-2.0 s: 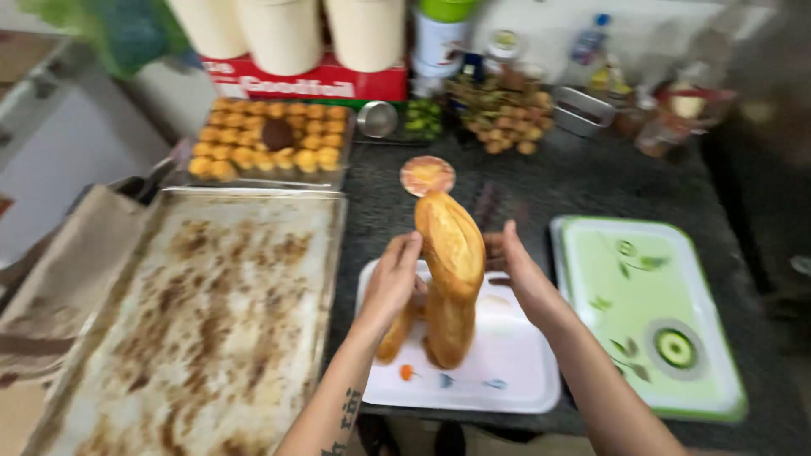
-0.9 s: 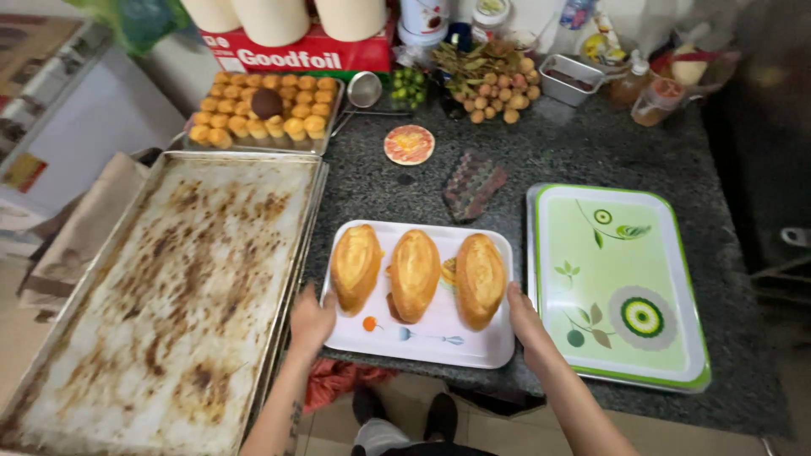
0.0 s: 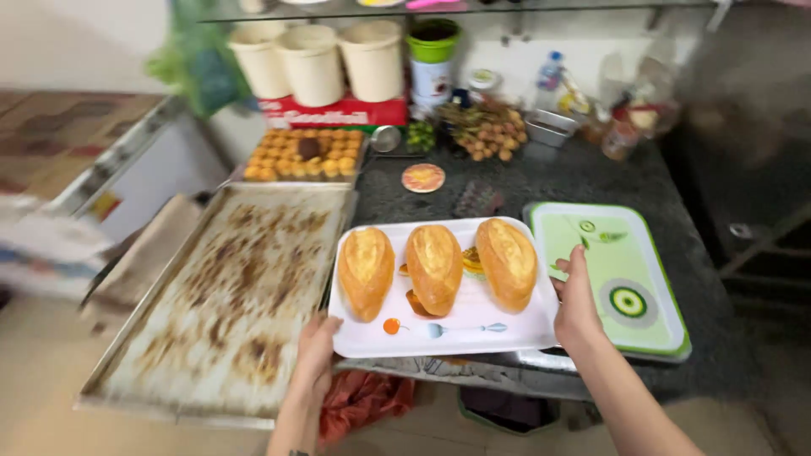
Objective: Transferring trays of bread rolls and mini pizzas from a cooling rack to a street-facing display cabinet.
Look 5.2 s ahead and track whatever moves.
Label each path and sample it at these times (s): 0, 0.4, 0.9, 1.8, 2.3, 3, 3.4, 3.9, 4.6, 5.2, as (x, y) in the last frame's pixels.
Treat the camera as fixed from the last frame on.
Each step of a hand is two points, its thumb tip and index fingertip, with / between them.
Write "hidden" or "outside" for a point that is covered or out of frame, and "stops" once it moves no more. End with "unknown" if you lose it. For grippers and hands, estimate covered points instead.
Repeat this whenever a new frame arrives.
white patterned plastic tray: (444, 288) (399, 393) hidden hidden hidden hidden hidden hidden hidden hidden
golden bread roll: (506, 263) (478, 344) hidden hidden hidden hidden hidden hidden hidden outside
golden bread roll: (433, 269) (378, 377) hidden hidden hidden hidden hidden hidden hidden hidden
golden bread roll: (365, 272) (274, 448) hidden hidden hidden hidden hidden hidden hidden hidden
left hand: (338, 322)/(344, 314) outside unknown
right hand: (580, 250)/(556, 260) (552, 282)/(514, 293) outside unknown

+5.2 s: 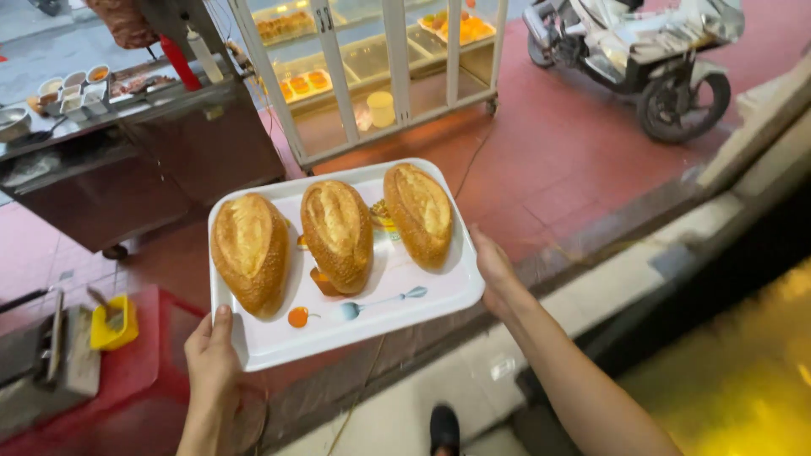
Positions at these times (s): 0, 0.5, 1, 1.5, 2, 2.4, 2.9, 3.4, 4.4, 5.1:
white patterned plastic tray: (343, 261) (355, 136) (414, 56) outside outside outside outside stops
golden bread roll: (418, 214) (408, 99) (460, 31) outside outside outside outside stops
golden bread roll: (337, 236) (348, 118) (411, 41) outside outside outside outside stops
golden bread roll: (251, 253) (287, 126) (364, 37) outside outside outside outside stops
white-framed glass cabinet door: (428, 57) (428, 57) (428, 57) (428, 57) (428, 57) (428, 57) (428, 57) outside outside outside
white-framed glass cabinet door: (478, 46) (478, 46) (478, 46) (478, 46) (478, 46) (478, 46) (478, 46) outside outside (526, 10)
left hand: (223, 308)/(240, 305) (264, 182)/(276, 186) (341, 86)/(350, 100) (360, 28)/(360, 34) outside outside outside/(366, 9) (448, 41)/(448, 47) (438, 78)/(438, 84) (406, 112)/(391, 116)
right hand: (473, 227)/(445, 229) (453, 124)/(443, 128) (500, 61)/(486, 65) outside outside outside outside (456, 38)/(456, 45) (507, 48)/(507, 54) (489, 74)/(498, 69)

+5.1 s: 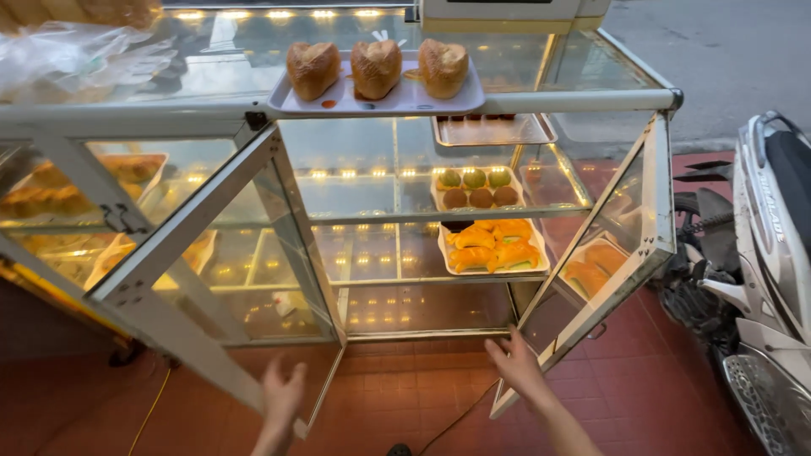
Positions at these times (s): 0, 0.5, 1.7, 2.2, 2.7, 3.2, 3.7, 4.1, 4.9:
white patterned plastic tray: (376, 85) (376, 85) (430, 238) (390, 182) (362, 148) (368, 136) (376, 122) stops
golden bread roll: (442, 67) (442, 67) (513, 233) (447, 175) hidden hidden hidden (409, 120) (409, 120)
golden bread roll: (376, 68) (376, 68) (429, 211) (391, 171) hidden hidden hidden (373, 121) (373, 121)
golden bread roll: (313, 70) (313, 70) (363, 192) (341, 167) hidden hidden hidden (339, 122) (339, 122)
left hand: (299, 361)/(278, 353) (292, 161)/(297, 156) (354, 280)/(367, 277) (353, 210)/(356, 208) (336, 154)/(339, 153) (368, 150)/(372, 155) (379, 170)/(382, 181) (458, 228)/(461, 200) (192, 232)/(174, 197)
right hand: (488, 341)/(518, 323) (563, 214)/(563, 199) (573, 238)/(578, 227) (516, 246)/(522, 229) (463, 226)/(467, 215) (462, 228)/(467, 226) (462, 242)/(468, 234) (478, 188)/(444, 192) (594, 185)/(600, 181)

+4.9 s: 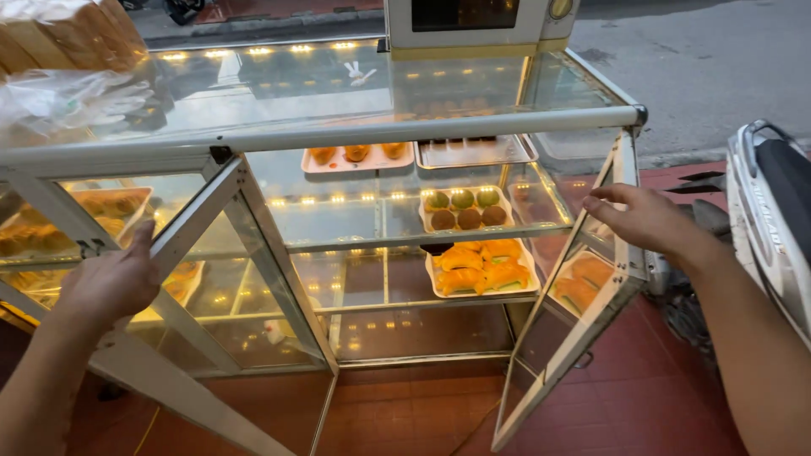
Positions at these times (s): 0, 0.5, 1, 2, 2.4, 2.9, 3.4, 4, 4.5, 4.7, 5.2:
white-framed glass cabinet door: (215, 310) (331, 292) (364, 262) (378, 218) (445, 174) hidden hidden hidden hidden hidden hidden
white-framed glass cabinet door: (577, 298) (551, 279) (519, 253) (484, 200) (516, 218) hidden hidden hidden hidden hidden hidden
left hand: (164, 264)/(146, 228) (366, 237)/(329, 235) (416, 174)/(411, 176) (430, 182)/(418, 157) (585, 354)/(642, 315) unknown
right hand: (585, 201)/(593, 197) (552, 222)/(550, 202) (484, 191)/(496, 188) (479, 188)/(497, 140) (673, 326)/(659, 295) unknown

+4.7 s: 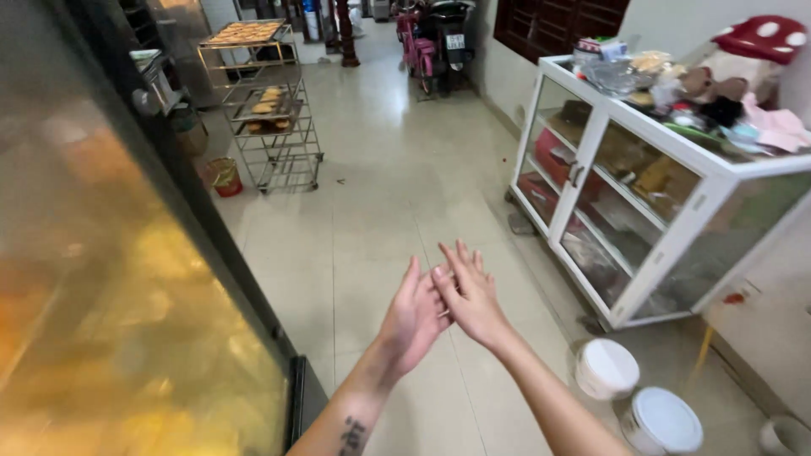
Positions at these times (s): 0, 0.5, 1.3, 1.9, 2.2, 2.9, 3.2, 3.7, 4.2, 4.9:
left hand: (414, 261)/(458, 262) (327, 164)/(338, 172) (298, 93)/(301, 98) (320, 34)/(322, 39) (306, 33)/(307, 37) (282, 7)/(286, 12) (244, 10)/(245, 12) (194, 14)/(198, 18) (189, 24)/(186, 27) (265, 44)/(266, 55)
right hand: (441, 272)/(445, 246) (505, 176)/(506, 181) (423, 66)/(423, 73) (408, 37)/(408, 44) (377, 28)/(377, 34) (336, 12)/(338, 15) (291, 9)/(293, 12) (232, 7)/(236, 12) (177, 25)/(179, 29) (195, 51)/(201, 59)

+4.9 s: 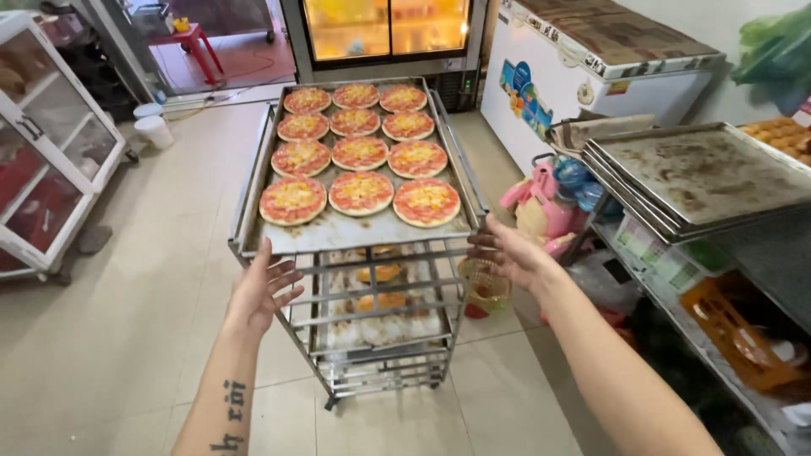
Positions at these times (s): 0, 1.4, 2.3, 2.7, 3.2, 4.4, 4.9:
left hand: (266, 243)/(283, 258) outside outside outside outside outside outside
right hand: (490, 220)/(477, 233) outside outside outside outside outside outside

